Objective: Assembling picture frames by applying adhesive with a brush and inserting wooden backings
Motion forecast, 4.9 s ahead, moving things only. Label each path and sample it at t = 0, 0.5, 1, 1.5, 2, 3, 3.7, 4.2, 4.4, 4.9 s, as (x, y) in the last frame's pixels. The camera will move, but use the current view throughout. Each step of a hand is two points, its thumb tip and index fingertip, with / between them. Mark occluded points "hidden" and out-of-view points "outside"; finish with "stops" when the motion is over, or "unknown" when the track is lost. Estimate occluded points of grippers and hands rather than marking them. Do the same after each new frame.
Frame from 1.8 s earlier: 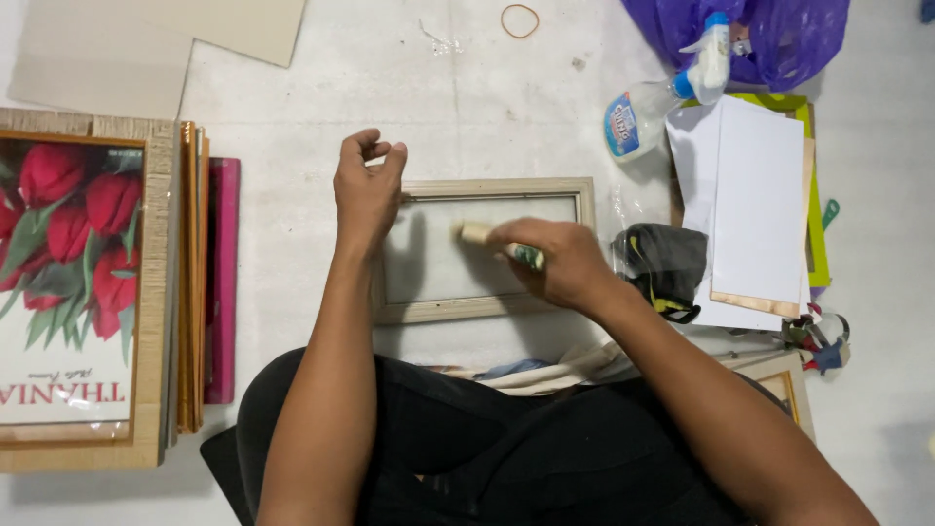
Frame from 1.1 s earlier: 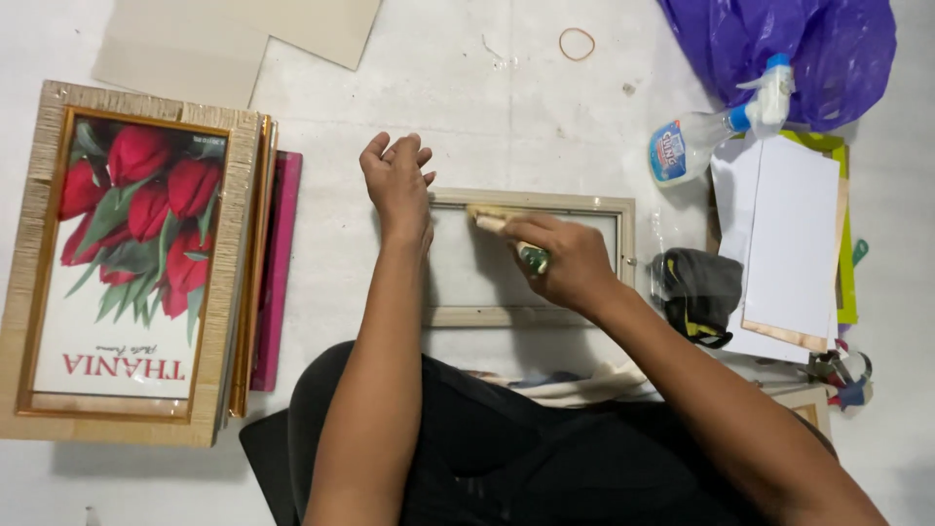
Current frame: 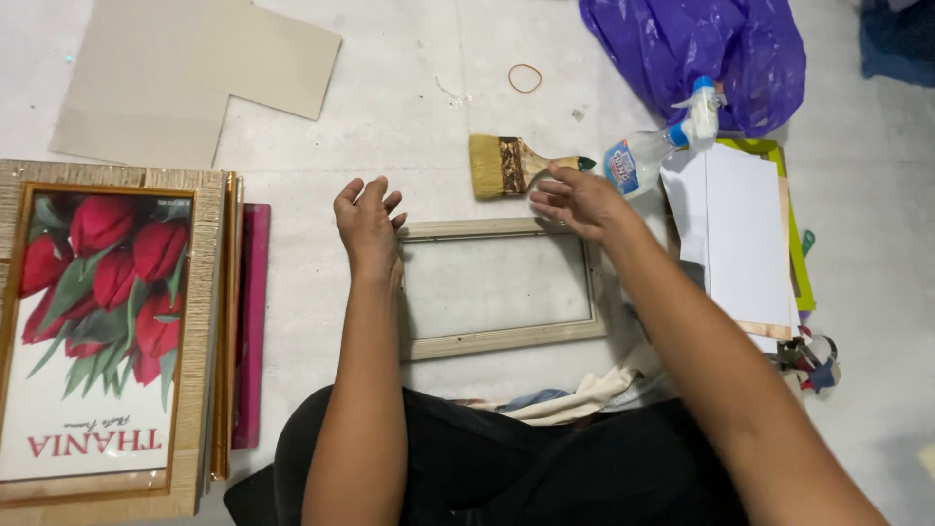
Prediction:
small beige cardboard sheet: (278, 63) (278, 63) (278, 63) (278, 63) (278, 63) (278, 63) (263, 31) (490, 183) (554, 240) (555, 184)
left hand: (383, 181)/(358, 185) (398, 188)/(378, 188) (546, 321)/(533, 308) (618, 504)/(601, 503) (614, 461)/(637, 456) (337, 132)/(290, 118) (268, 74)/(270, 86) (471, 211)/(465, 226) (564, 287)/(565, 277) (410, 218)/(369, 160)
right hand: (553, 165)/(552, 175) (699, 203)/(689, 198) (515, 354)/(521, 340) (548, 398)/(572, 397) (549, 358)/(538, 348) (518, 334)/(517, 315) (515, 334)/(516, 313) (542, 274)/(527, 261) (566, 254)/(552, 266) (595, 221)/(586, 205)

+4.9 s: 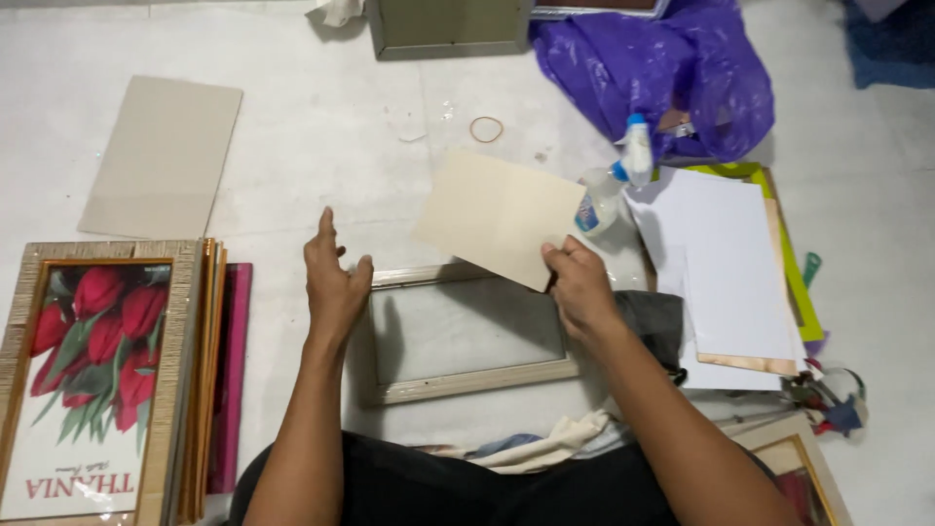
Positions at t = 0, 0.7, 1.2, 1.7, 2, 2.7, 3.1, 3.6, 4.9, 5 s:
small beige cardboard sheet: (497, 218) (439, 327) (466, 412) (470, 387) (462, 378) (446, 358) (446, 353) (453, 333) stops
left hand: (366, 263)/(327, 217) (406, 285)/(396, 274) (421, 337)/(392, 282) (450, 358)/(434, 305) (407, 331)/(374, 288) (403, 335)/(339, 303) (402, 332)/(341, 306) (419, 348)/(415, 342) (421, 357)/(412, 347) (420, 359)/(412, 350)
right hand: (546, 247)/(540, 233) (513, 311)/(528, 320) (521, 317)/(528, 299) (510, 346)/(513, 321) (506, 333)/(507, 299) (509, 338)/(496, 300) stops

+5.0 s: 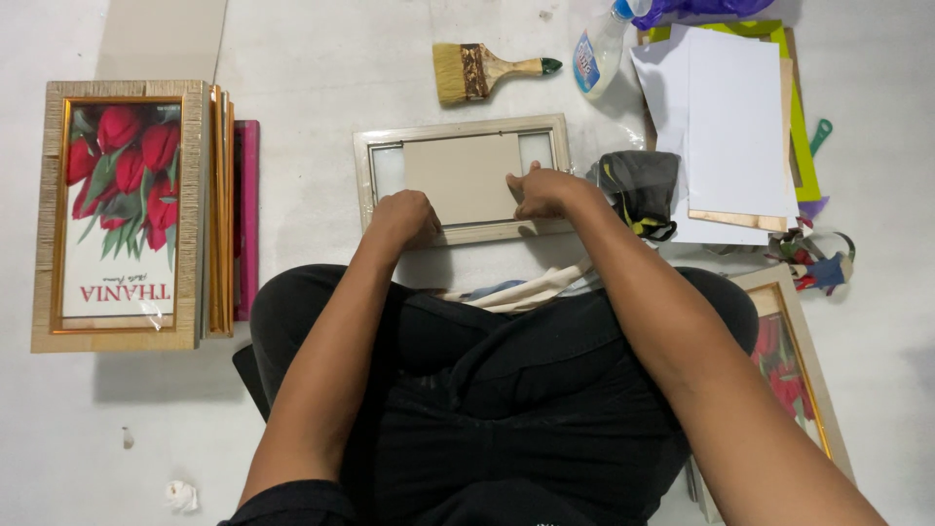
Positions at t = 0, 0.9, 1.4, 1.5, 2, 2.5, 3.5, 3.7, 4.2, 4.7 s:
small beige cardboard sheet: (462, 178) (468, 176) (482, 185) stops
clear plastic sheet: (614, 156) (614, 156) (614, 156) (614, 156) (614, 156) (631, 160) (482, 150) (487, 152) (493, 171) (494, 174)
left hand: (433, 233)/(426, 226) (438, 218)/(436, 176) (440, 172)/(411, 138) (430, 158)/(396, 130) (421, 147)/(385, 130) (417, 143)/(379, 130) (469, 143)/(467, 168) (478, 156)/(467, 176) (472, 198)/(466, 202) (468, 187)/(470, 200)
right hand: (520, 217)/(508, 179) (520, 209)/(512, 190) (618, 110)/(630, 86) (667, 111)/(682, 112) (696, 161)/(732, 167) (689, 163)/(721, 159) (501, 144)/(503, 150) (511, 140)/(512, 144) (529, 159)/(537, 167) (539, 191)/(542, 194)

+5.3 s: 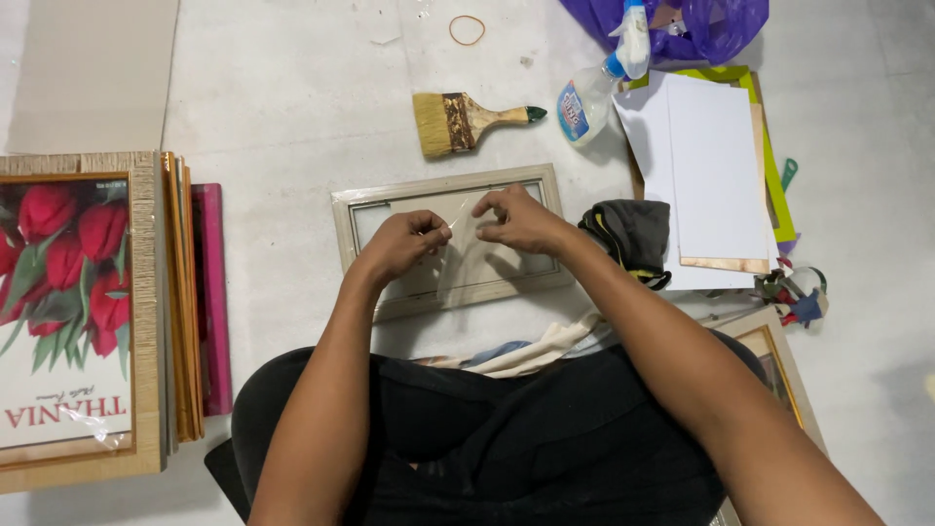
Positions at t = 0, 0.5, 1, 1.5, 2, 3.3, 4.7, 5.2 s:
clear plastic sheet: (470, 251) (471, 244) (470, 243) (471, 235) (447, 237) (468, 268) (438, 246) (445, 242)
left hand: (446, 235)/(443, 242) (446, 230)/(443, 238) (443, 231)/(444, 237) (469, 229)/(440, 221) (411, 230)/(408, 222) (375, 252)/(329, 244) (388, 246)/(331, 229) (410, 266)/(349, 200)
right hand: (480, 237)/(477, 216) (496, 228)/(489, 211) (495, 236)/(489, 225) (483, 211)/(487, 214) (472, 197)/(465, 194) (560, 238)/(573, 230) (475, 285)/(468, 226) (464, 291)/(455, 266)

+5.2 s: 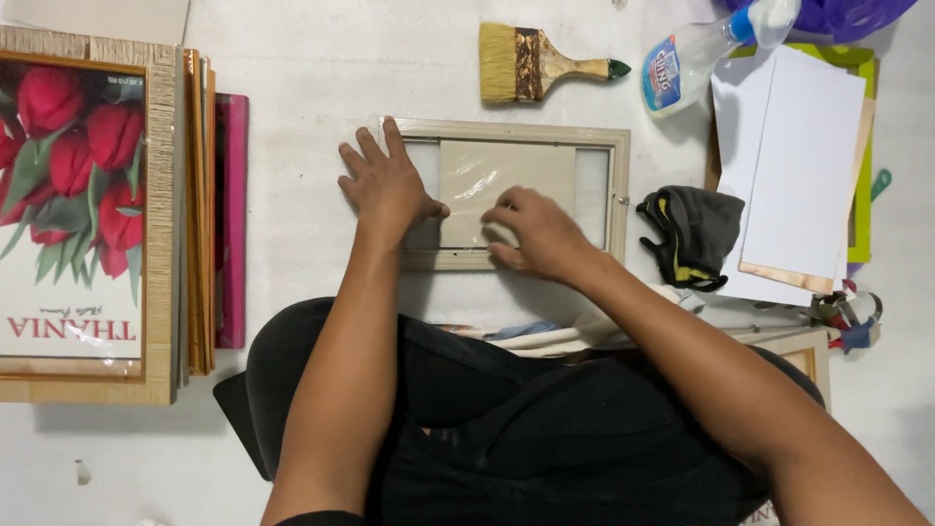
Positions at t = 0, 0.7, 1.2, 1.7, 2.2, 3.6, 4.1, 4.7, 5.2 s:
clear plastic sheet: (491, 193) (491, 192) (502, 192) (499, 193) (511, 202) (500, 208) stops
left hand: (439, 211)/(383, 124) (441, 213)/(388, 124) (477, 235)/(466, 166) (475, 232)/(459, 171) (476, 211)/(452, 172) (434, 169)/(395, 133) (429, 170)/(377, 133) (627, 317)/(607, 262) (820, 313)/(824, 250)
right hand: (493, 248)/(488, 219) (512, 223)/(519, 167) (511, 234)/(514, 171) (524, 231)/(524, 166) (609, 150)/(629, 124) (524, 292)/(521, 244) (513, 257)/(521, 231) outside/(929, 137) (754, 269)/(777, 272)

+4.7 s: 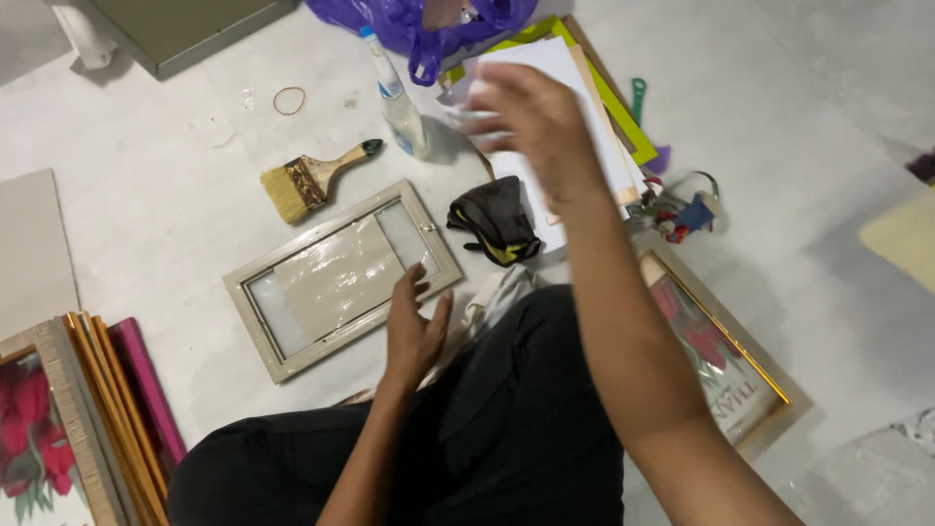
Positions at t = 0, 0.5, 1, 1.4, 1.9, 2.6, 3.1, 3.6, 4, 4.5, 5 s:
thin plywood backing board: (624, 197) (624, 197) (617, 190) (607, 195) (609, 194) (601, 191) (710, 110) (493, 117) (257, 171) (212, 156) (166, 158)
left hand: (454, 295)/(421, 262) (598, 205)/(569, 158) (590, 238)/(563, 195) (587, 245)/(560, 201) (580, 243)/(563, 207) (578, 242)/(554, 209) (550, 257)/(551, 207) (337, 220)/(332, 203) (181, 212)/(187, 203) (162, 208)/(169, 211) (117, 217)/(101, 208)
right hand: (487, 83)/(483, 68) (610, 190)/(638, 180) (597, 199)/(642, 187) (607, 200)/(636, 187) (618, 202)/(640, 185) (621, 185)/(631, 181) (737, 204)/(747, 201) (666, 123)/(668, 105) (402, 102)/(411, 68) (358, 120)/(358, 109) (359, 133)/(334, 111)

